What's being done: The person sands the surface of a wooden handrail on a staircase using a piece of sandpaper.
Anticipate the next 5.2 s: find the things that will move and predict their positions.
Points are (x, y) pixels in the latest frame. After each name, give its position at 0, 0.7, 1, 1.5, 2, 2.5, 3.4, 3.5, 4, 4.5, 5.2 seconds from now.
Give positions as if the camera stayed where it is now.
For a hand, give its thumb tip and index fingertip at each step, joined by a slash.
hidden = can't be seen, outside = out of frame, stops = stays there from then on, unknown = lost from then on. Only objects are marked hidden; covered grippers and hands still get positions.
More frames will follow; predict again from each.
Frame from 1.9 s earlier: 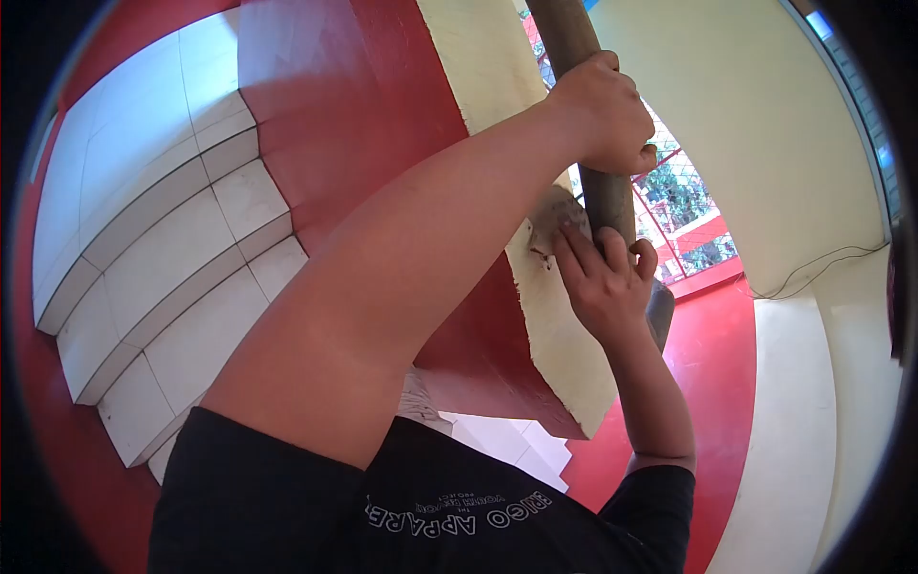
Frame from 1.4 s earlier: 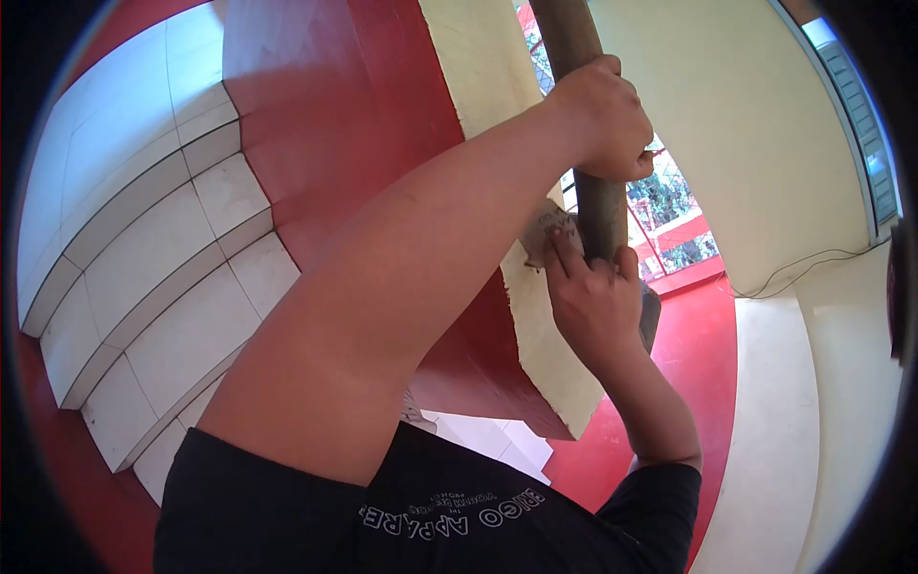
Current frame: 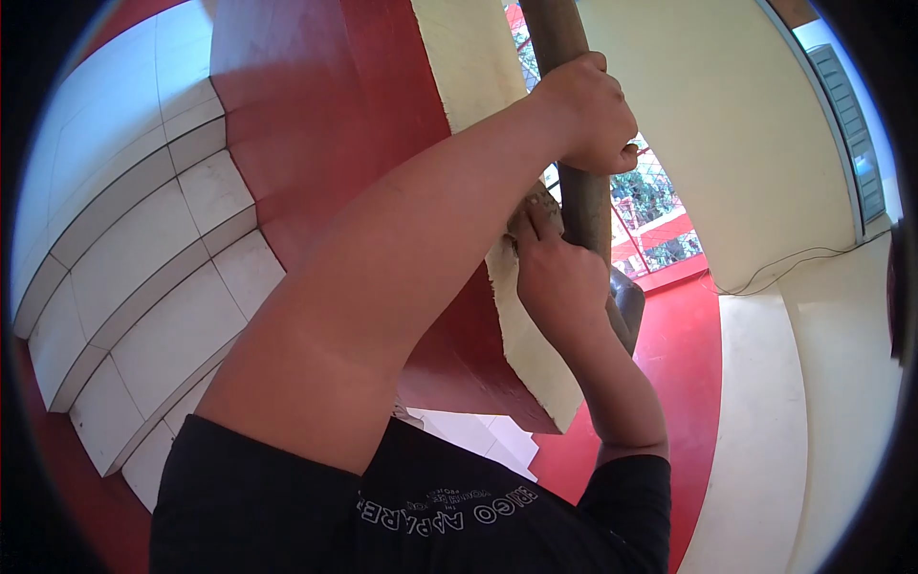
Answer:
small piece of sandpaper: (535, 212) (542, 201) (548, 200) (537, 240) (545, 209) (544, 262) (546, 221) (544, 220) (547, 274) (628, 341) (611, 221)
right hand: (538, 258)/(534, 226) (532, 239)/(541, 220) (531, 231)/(539, 211) (524, 271)/(531, 257) (531, 246)/(529, 210) (554, 300)/(545, 278) (534, 272)/(528, 230) (533, 262)/(527, 220) (560, 316)/(551, 286) (623, 380)/(622, 354) (586, 248)/(614, 219)

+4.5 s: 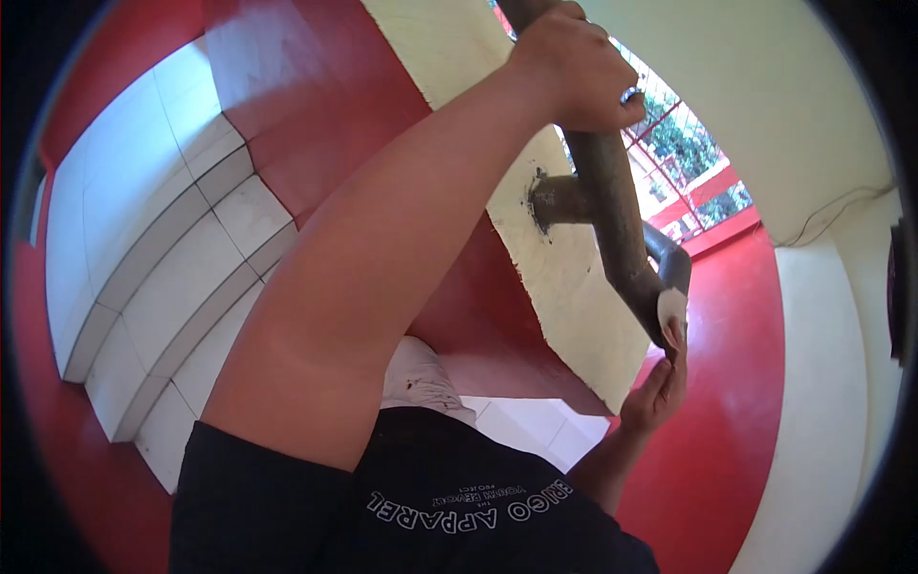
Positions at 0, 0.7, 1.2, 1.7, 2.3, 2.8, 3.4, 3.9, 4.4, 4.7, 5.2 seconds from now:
small piece of sandpaper: (671, 313) (631, 183) (627, 163) (639, 223) (659, 204) (650, 224) (625, 180) (594, 115) (608, 123) (599, 93) (602, 55)
left hand: (626, 99)/(598, 92) (626, 88)/(601, 81) (623, 81)/(600, 75) (619, 82)/(606, 77) (635, 333)/(651, 318) (645, 368)/(669, 336) (667, 309)/(658, 276) (676, 310)/(654, 283) stops
right hand: (668, 357)/(666, 328) (607, 216)/(633, 180) (621, 199)/(631, 167) (644, 276)/(633, 241) (669, 222)/(653, 204) (665, 236)/(642, 221) (623, 198)/(632, 196) (588, 170)/(606, 155) (611, 144)/(605, 121) (603, 122)/(593, 95) (609, 95)/(588, 76)

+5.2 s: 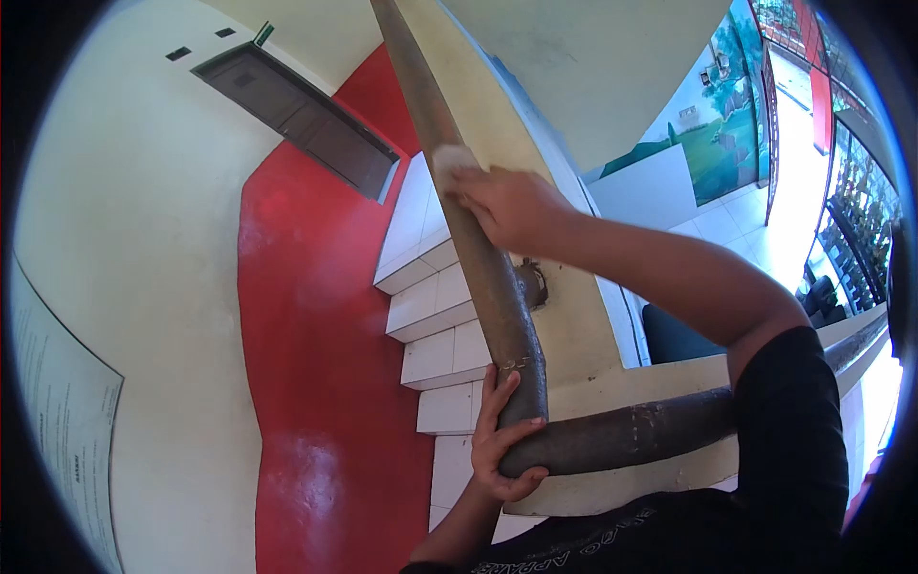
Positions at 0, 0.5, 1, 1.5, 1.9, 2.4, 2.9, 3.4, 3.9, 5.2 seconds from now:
small piece of sandpaper: (453, 168) (457, 142) (453, 121) (441, 95) (419, 98) (440, 184) (434, 163) (462, 225) (467, 185) (440, 138)
right hand: (466, 201)/(455, 192) (462, 170)/(451, 162) (449, 139)/(450, 140) (439, 117)/(443, 121) (422, 113)/(424, 112) (474, 198)/(456, 182) (463, 177)/(447, 164) (503, 237)/(480, 222) (503, 215)/(483, 200) (467, 163)/(453, 155)

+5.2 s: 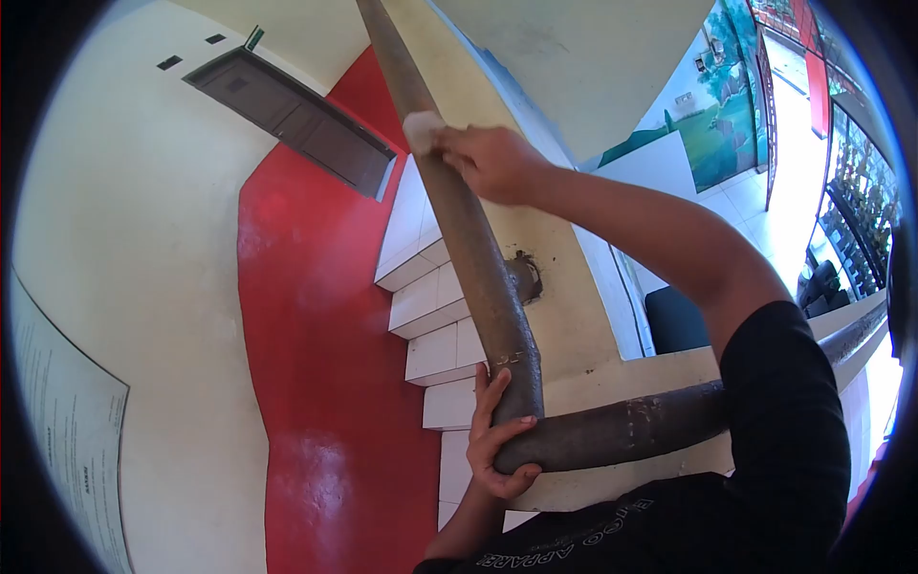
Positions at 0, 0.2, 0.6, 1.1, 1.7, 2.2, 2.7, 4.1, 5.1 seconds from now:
small piece of sandpaper: (425, 133) (429, 152) (476, 267) (473, 209) (512, 279) (499, 309) (496, 266) (516, 264) (501, 212)
left hand: (545, 466)/(537, 420) (544, 467)/(536, 420) (543, 462)/(535, 414) (541, 466)/(536, 421) (542, 468)/(512, 406) (538, 465)/(526, 414) stops
right hand: (453, 158)/(439, 150) (465, 193)/(449, 182) (528, 276)/(501, 276) (512, 238)/(489, 224) (549, 305)/(526, 301) (533, 324)/(507, 319) (533, 284)/(507, 276) (551, 276)/(526, 267) (534, 237)/(516, 220)

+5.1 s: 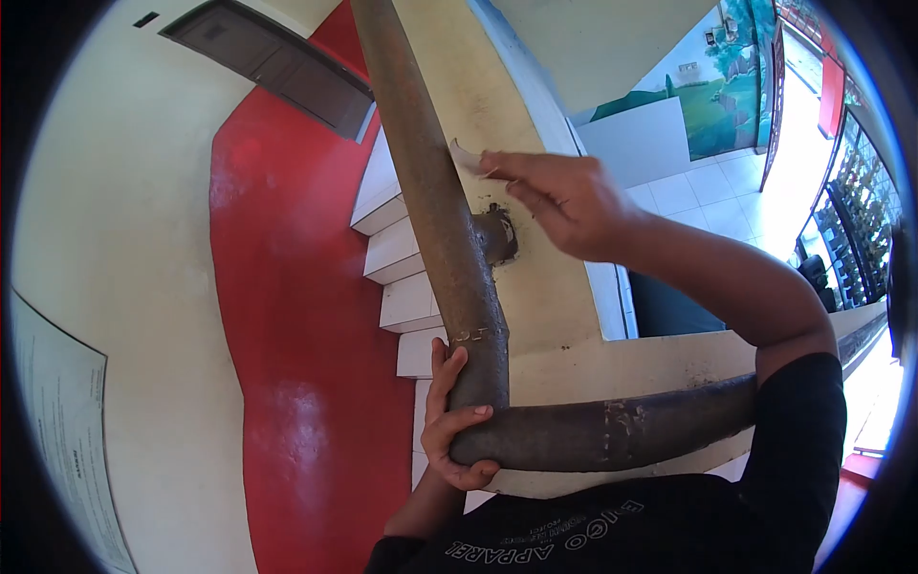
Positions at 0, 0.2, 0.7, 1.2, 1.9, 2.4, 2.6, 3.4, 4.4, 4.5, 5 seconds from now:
small piece of sandpaper: (470, 161) (469, 262) (481, 208) (481, 206) (482, 214) (481, 206) (481, 201) (492, 203) (487, 231) (490, 238) (489, 247)
left hand: (496, 469)/(491, 410) (496, 468)/(489, 410) (494, 463)/(487, 404) (494, 467)/(489, 411) (493, 468)/(490, 406) (491, 466)/(489, 405) (492, 466)/(488, 404) (493, 464)/(489, 406) (479, 464)/(485, 421) stops
right hand: (509, 194)/(488, 172) (506, 283)/(477, 269) (508, 243)/(481, 222) (525, 252)/(495, 219) (519, 256)/(486, 231) (518, 249)/(482, 220) (523, 254)/(499, 227) (528, 219)/(488, 193) (538, 315)/(508, 222) (540, 319)/(508, 226) (543, 322)/(503, 239)

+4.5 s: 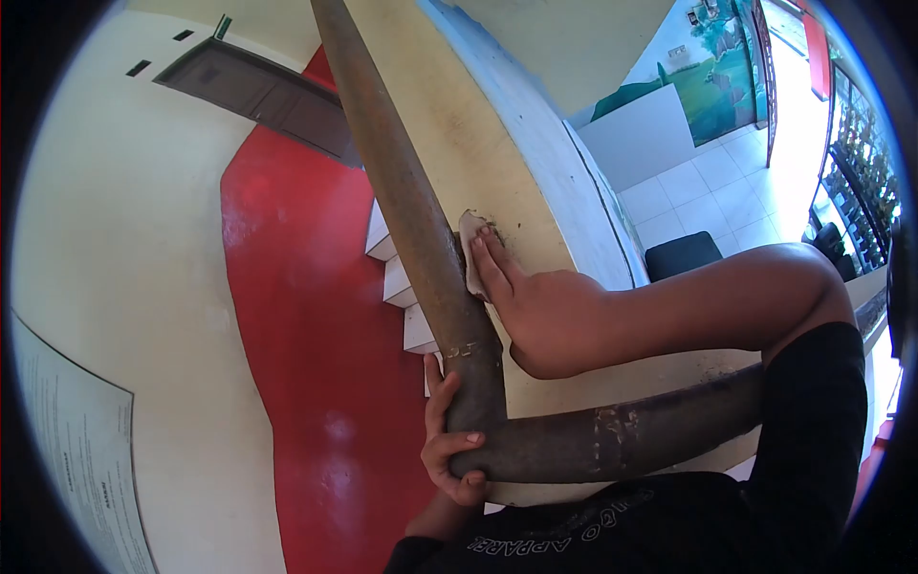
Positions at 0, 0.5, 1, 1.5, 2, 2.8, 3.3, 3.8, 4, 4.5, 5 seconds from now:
small piece of sandpaper: (475, 253) (473, 261) (478, 261) (479, 263) (473, 256) (465, 249) (468, 257) (475, 258) (477, 259) (488, 164) (477, 168)
right hand: (535, 328)/(492, 239) (536, 331)/(487, 252) (499, 288)/(474, 236) (497, 290)/(470, 229) (495, 288)/(477, 232) (512, 312)/(475, 229) (521, 323)/(473, 245) (540, 339)/(490, 251) (541, 323)/(491, 241) (561, 204)/(506, 169) (556, 202)/(501, 165)

